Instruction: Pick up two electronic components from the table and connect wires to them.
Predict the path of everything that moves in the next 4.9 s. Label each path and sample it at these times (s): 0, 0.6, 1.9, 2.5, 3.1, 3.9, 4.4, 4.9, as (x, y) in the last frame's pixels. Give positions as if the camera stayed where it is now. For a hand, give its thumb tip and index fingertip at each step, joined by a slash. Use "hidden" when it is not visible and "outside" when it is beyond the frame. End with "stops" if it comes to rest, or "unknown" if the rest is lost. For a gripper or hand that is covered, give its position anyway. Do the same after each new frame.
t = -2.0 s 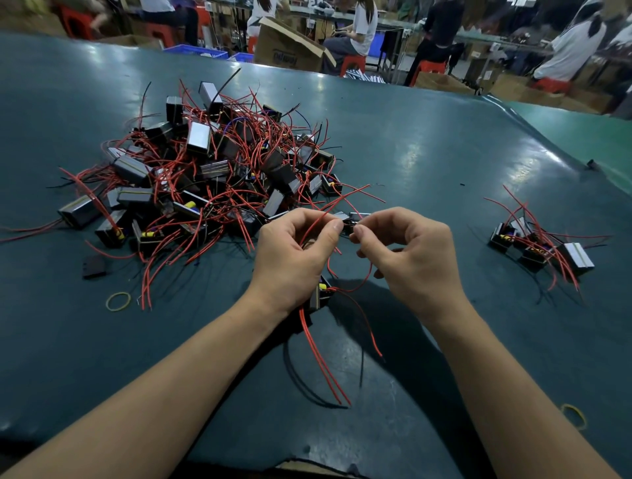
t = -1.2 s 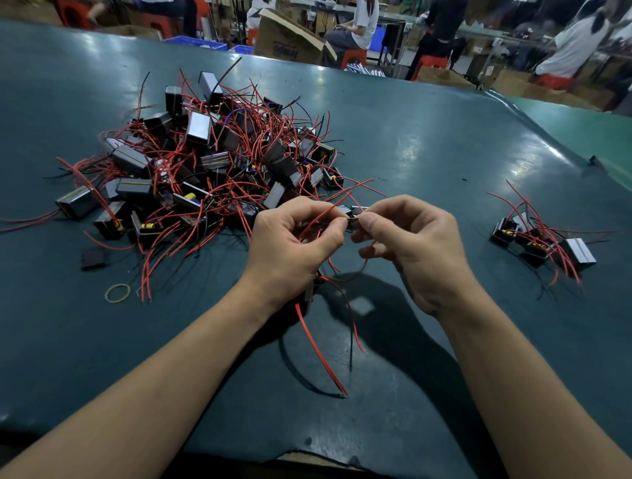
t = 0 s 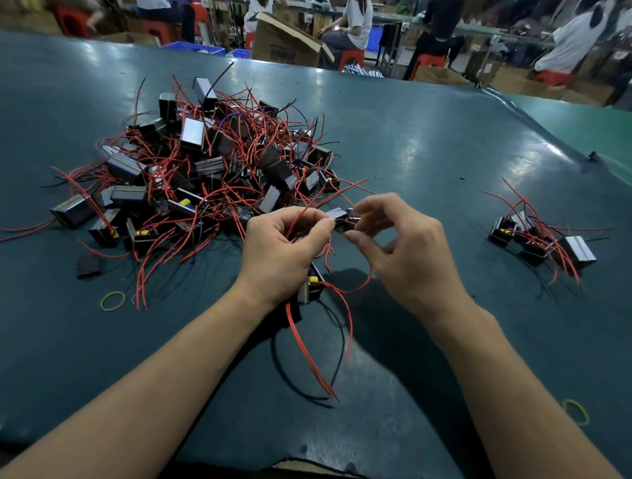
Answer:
pair of black components with red wires: (310, 285) (311, 292) (300, 276) (319, 288) (326, 295) (323, 310) (321, 316) (325, 312)
left hand: (330, 221)/(332, 223) (342, 233)/(347, 232) (309, 203)/(314, 192) (293, 198)/(301, 198) (304, 202)/(306, 200) (342, 218)/(344, 215) (340, 217)/(343, 218) (336, 216)/(339, 219)
right hand: (350, 228)/(356, 214) (355, 237)/(367, 243) (325, 270)/(306, 256) (363, 251)/(342, 261) (359, 226)/(362, 236) (348, 223)/(348, 217) (339, 235)/(348, 226) (353, 216)/(352, 210)

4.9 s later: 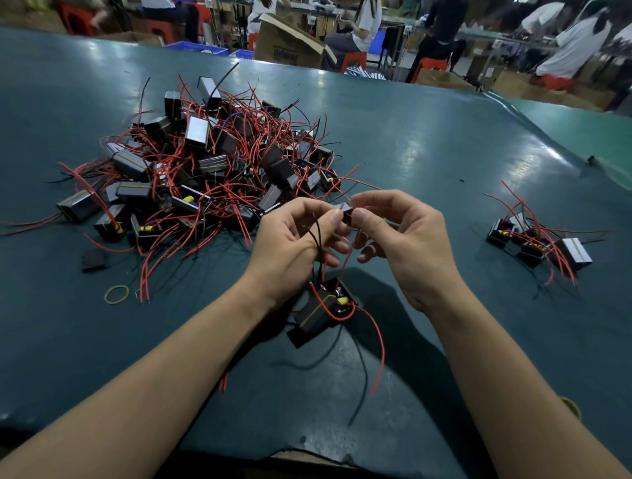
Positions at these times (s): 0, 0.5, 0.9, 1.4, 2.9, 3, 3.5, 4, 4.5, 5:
pair of black components with red wires: (324, 307) (330, 285) (326, 289) (316, 290) (311, 284) (311, 285) (311, 284) (311, 285) (310, 280) (314, 278)
left hand: (336, 213)/(339, 216) (295, 178)/(296, 182) (323, 201)/(327, 202) (341, 217)/(341, 217) (341, 232)/(343, 236) (345, 236)/(345, 238) (338, 223)/(338, 225) (330, 213)/(331, 217) (333, 214)/(332, 217) (337, 220)/(338, 224)
right hand: (353, 214)/(352, 208) (377, 204)/(379, 199) (370, 202)/(369, 188) (361, 208)/(358, 206) (357, 223)/(356, 225) (357, 228)/(353, 226) (363, 226)/(365, 230) (342, 219)/(342, 224) (344, 222)/(344, 223) (346, 226)/(346, 226)

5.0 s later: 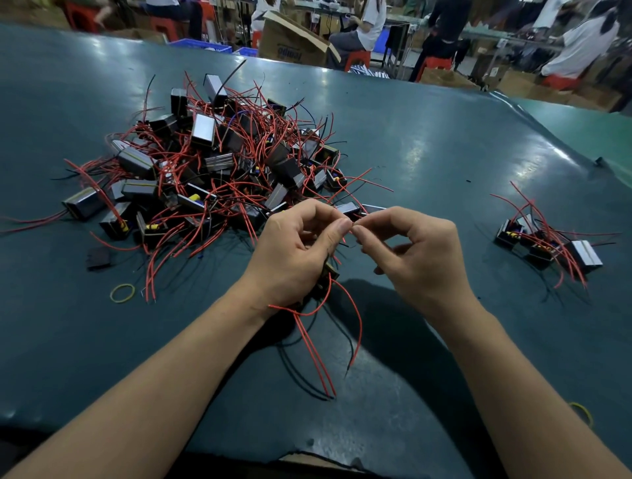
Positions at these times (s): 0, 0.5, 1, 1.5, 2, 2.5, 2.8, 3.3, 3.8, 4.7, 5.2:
pair of black components with red wires: (322, 278) (317, 284) (316, 284) (315, 287) (317, 290) (319, 298) (320, 291) (316, 291) (313, 290) (312, 285) (314, 283)
left hand: (345, 221)/(346, 224) (346, 227)/(347, 233) (341, 223)/(342, 225) (339, 227)/(341, 228) (348, 240)/(352, 241) (350, 251)/(355, 252) (344, 242)/(347, 244) (342, 230)/(344, 231) (340, 232)/(343, 233) (331, 221)/(336, 223) (331, 222)/(335, 224)
right hand: (355, 226)/(355, 226) (360, 227)/(360, 224) (350, 228)/(353, 231) (357, 223)/(360, 232) (365, 238)/(366, 233) (366, 248)/(368, 255) (349, 245)/(351, 254) (356, 231)/(363, 243) (354, 234)/(353, 227) (344, 230)/(349, 241) (349, 230)/(346, 233)

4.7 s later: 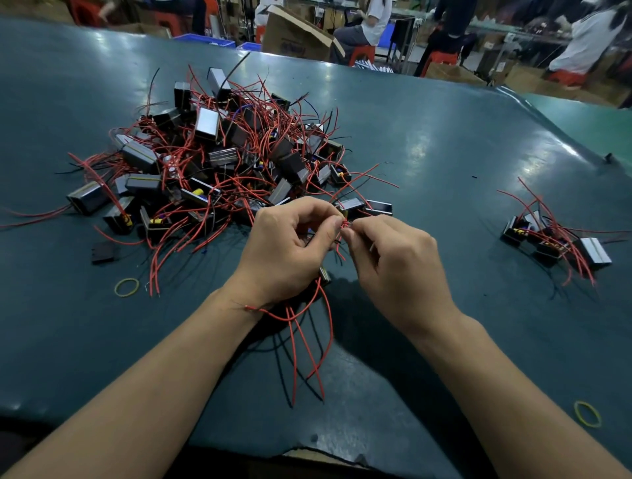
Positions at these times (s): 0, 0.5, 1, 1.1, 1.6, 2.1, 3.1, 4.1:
pair of black components with red wires: (316, 282) (318, 280) (318, 284) (316, 286) (324, 294) (319, 291) (317, 289) (334, 294)
left hand: (336, 218)/(341, 220) (337, 218)/(340, 220) (341, 223)/(344, 226) (340, 225)/(343, 227) (355, 230)/(359, 229) (291, 202)/(295, 224) (338, 260)/(336, 257) (349, 228)/(348, 206)
right hand: (349, 227)/(355, 238) (354, 227)/(351, 229) (363, 226)/(359, 223) (365, 223)/(364, 228) (369, 240)/(386, 243) (377, 199)/(385, 225) (320, 274)/(325, 260) (356, 216)/(358, 207)

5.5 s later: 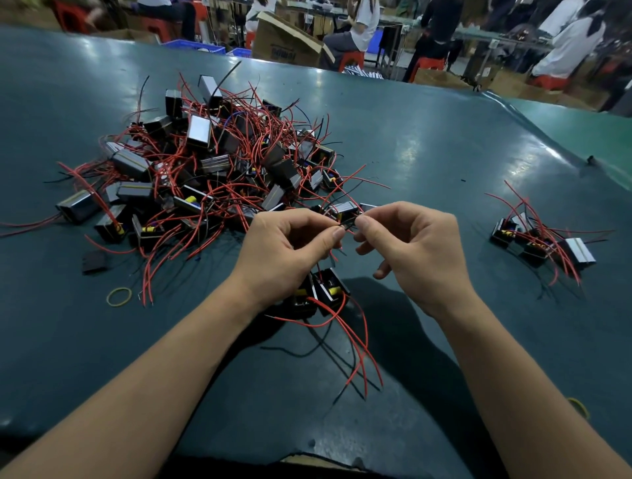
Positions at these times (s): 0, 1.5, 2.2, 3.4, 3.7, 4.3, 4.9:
pair of black components with red wires: (318, 289) (322, 291) (321, 288) (320, 289) (319, 291) (335, 288) (352, 279)
left hand: (340, 231)/(341, 231) (347, 241)/(346, 241) (340, 234)/(341, 236) (342, 234)/(344, 233) (339, 230)/(341, 232) (318, 196)/(326, 196) (250, 174)/(280, 197)
right hand: (359, 219)/(359, 222) (366, 240)/(391, 249) (357, 240)/(361, 226) (357, 220)/(365, 235) (356, 239)/(356, 244) (397, 186)/(382, 219) (257, 293)/(271, 296)

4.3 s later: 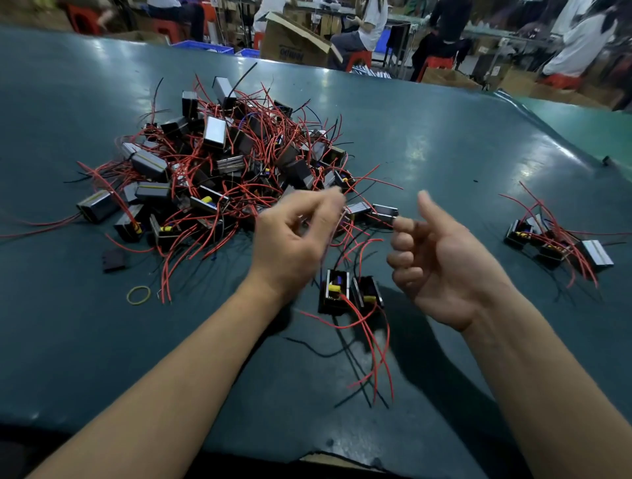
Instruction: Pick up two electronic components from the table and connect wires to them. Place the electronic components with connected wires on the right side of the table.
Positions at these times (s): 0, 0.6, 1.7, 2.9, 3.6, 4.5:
pair of black components with red wires: (351, 290) (370, 281) (536, 258) (536, 258) (536, 258) hidden
black component with red wires: (382, 215) (382, 215) (384, 210) (408, 199) (401, 217) (401, 217)
black and silver component with red wires: hidden hidden hidden (301, 215) (249, 211) (301, 214)
tangled bunch of wired components: hidden hidden (227, 132) (227, 132) (227, 132) (380, 133)
left hand: (334, 199)/(341, 198) (266, 177)/(295, 199) (321, 232)/(321, 201) (289, 231)/(289, 206) (290, 225)/(283, 201) (300, 230)/(287, 196)
right hand: (414, 189)/(400, 222) (276, 295)/(288, 298) (334, 234)/(332, 214) (412, 201)/(403, 192) (171, 173)/(183, 115) (387, 99)/(400, 97)

